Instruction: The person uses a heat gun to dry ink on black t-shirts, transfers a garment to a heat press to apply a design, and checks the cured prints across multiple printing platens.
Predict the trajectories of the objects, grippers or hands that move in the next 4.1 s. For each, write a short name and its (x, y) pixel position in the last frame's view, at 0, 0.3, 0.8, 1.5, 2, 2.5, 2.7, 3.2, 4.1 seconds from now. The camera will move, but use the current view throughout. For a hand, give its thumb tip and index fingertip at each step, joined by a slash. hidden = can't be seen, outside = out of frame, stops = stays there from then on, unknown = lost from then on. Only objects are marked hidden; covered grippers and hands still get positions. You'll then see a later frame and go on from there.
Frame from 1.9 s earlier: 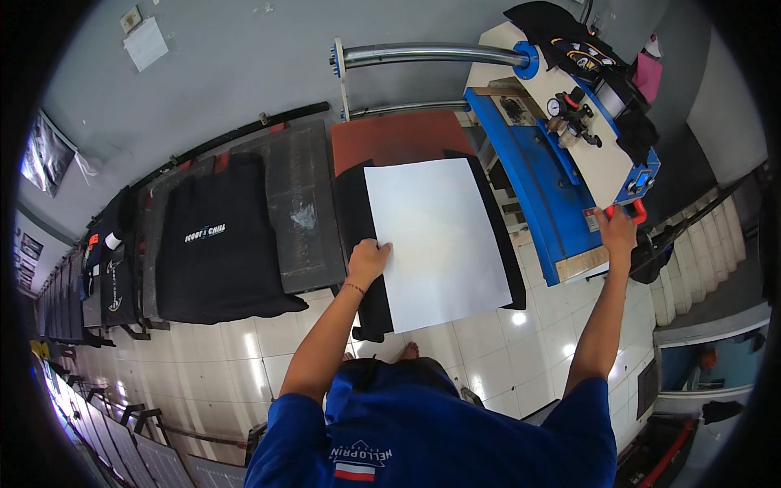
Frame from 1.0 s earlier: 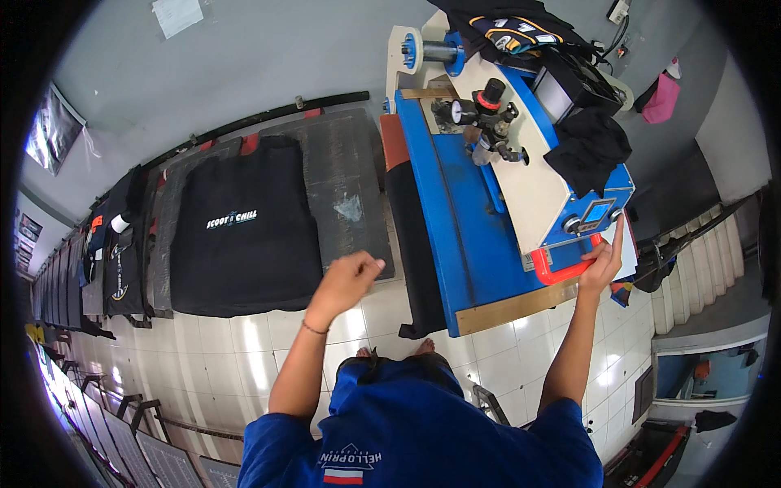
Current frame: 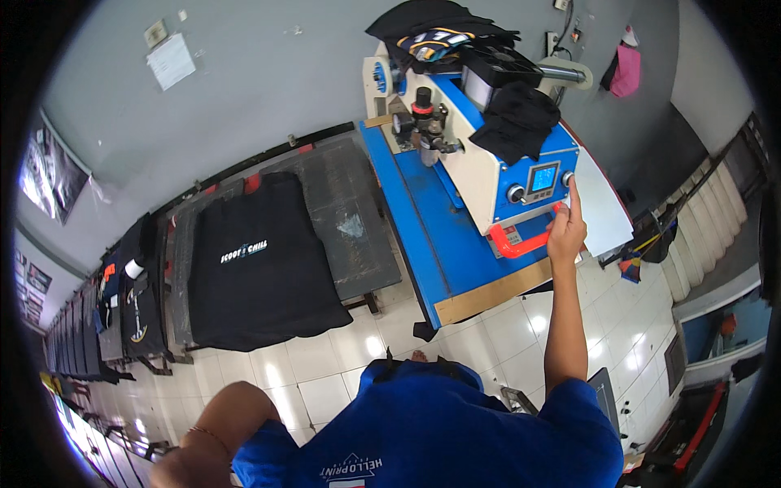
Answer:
right hand: (567, 209)/(574, 181) (567, 211)/(575, 185) (567, 211)/(575, 185) (569, 211)/(576, 185) (568, 210)/(576, 184) (530, 221)/(526, 224) (517, 223)/(515, 232) (526, 224)/(524, 236) (529, 227)/(523, 240)

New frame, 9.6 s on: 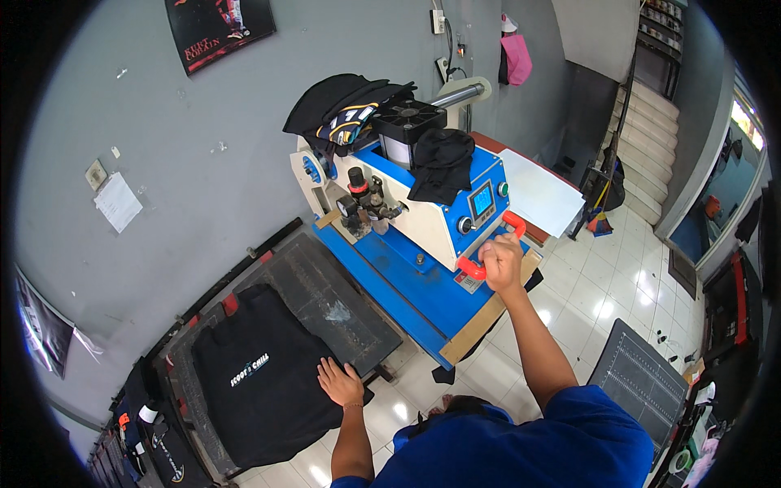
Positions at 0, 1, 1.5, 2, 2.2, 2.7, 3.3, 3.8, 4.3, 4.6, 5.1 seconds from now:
blue and cream heat press head: (411, 226) (411, 224) (411, 224) (416, 230) (416, 233) (421, 232) (474, 182) (497, 150) stops
white paper sheet: hidden hidden hidden hidden hidden hidden (438, 285) (438, 285) (443, 285) (471, 299) (612, 413)
black printed t-shirt: (443, 375) (443, 375) (443, 375) (443, 375) (439, 378) (428, 368) (404, 317) (409, 311) (410, 310) (427, 305) (436, 290)
right hand: (486, 246)/(484, 259) (486, 246)/(484, 259) (485, 246)/(484, 259) (488, 252)/(489, 262) (488, 254)/(488, 263) (493, 255)/(495, 264) (539, 187)/(538, 199) (541, 176)/(548, 164) (521, 264)/(531, 277) (539, 317)/(534, 322) (619, 464)/(621, 462)

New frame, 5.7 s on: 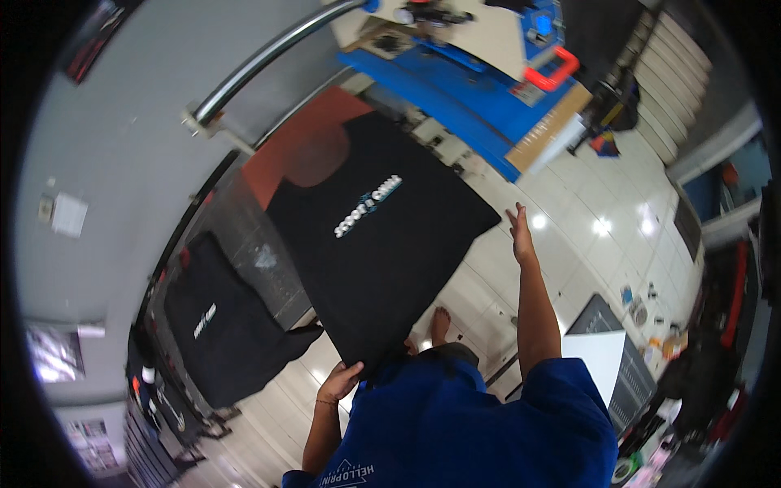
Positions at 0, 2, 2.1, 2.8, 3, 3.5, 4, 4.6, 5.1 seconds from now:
black printed t-shirt: (376, 244) (148, 389) (145, 394) (159, 402) (169, 387) (161, 379) stops
black printed t-shirt: (476, 447) (476, 447) (476, 447) (476, 447) (476, 447) (476, 447) (450, 437) (426, 485) (335, 422)
left hand: (356, 358)/(369, 350) (131, 418)/(130, 407) (139, 420)/(137, 409) (239, 416)/(242, 418) (242, 410)/(246, 412) (310, 375)/(313, 375) (472, 393)/(473, 385) (407, 476)/(408, 472) (128, 361)/(119, 334)
right hand: (527, 218)/(516, 216) (164, 314)/(173, 298) (177, 323)/(187, 305) (311, 347)/(316, 349) (324, 345)/(327, 341) (405, 412)/(407, 407) outside outside unknown

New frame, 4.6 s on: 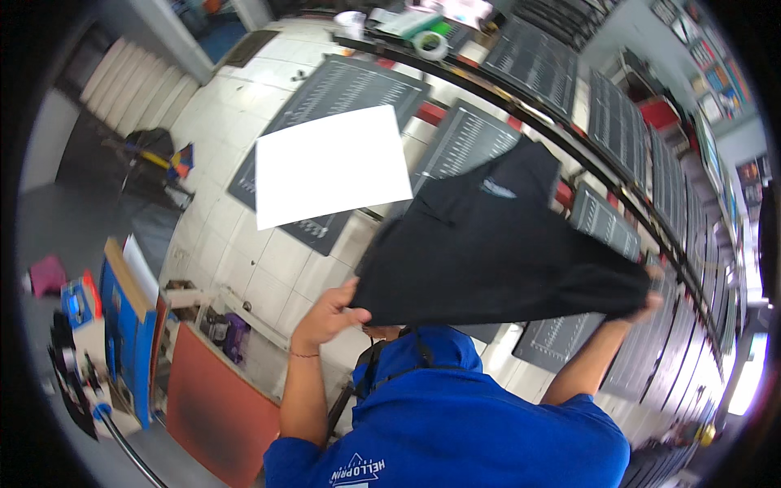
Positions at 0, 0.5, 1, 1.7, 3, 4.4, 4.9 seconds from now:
white paper sheet: (332, 166) (332, 166) (332, 166) (332, 166) (332, 166) (271, 444) (273, 442)
black printed t-shirt: (482, 250) hidden outside (266, 462) outside stops
left hand: (369, 312)/(373, 308) outside unknown

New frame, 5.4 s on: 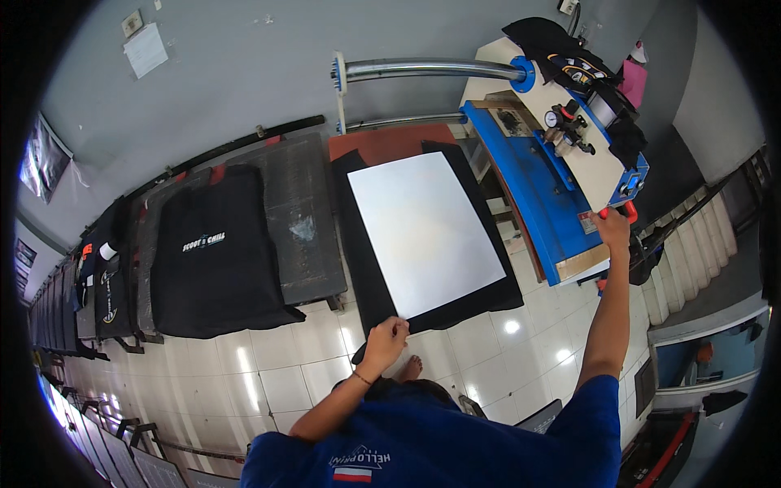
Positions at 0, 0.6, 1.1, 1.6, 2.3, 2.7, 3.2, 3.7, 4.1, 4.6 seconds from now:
blue and cream heat press head: (564, 159) (567, 167) (576, 170) (576, 172) (567, 172) (566, 178) (563, 178) (566, 177) (569, 176) (552, 170)
white paper sheet: (425, 234) (467, 230) (499, 199) hidden hidden hidden hidden hidden hidden hidden
left hand: (406, 324)/(406, 324) (466, 333)/(460, 306) (509, 285)/(505, 274) (486, 312)/(483, 308) (410, 397)/(406, 399) (373, 407)/(370, 409) (407, 262)/(374, 249) (402, 244)/(370, 236) (423, 276)/(405, 263) (266, 292)/(243, 290)
right hand: (590, 215)/(605, 214) (595, 223)/(604, 222) (634, 219)/(641, 198) (632, 218)/(638, 195) (630, 212)/(640, 195) (632, 215)/(636, 198) (632, 218)/(632, 201) stops

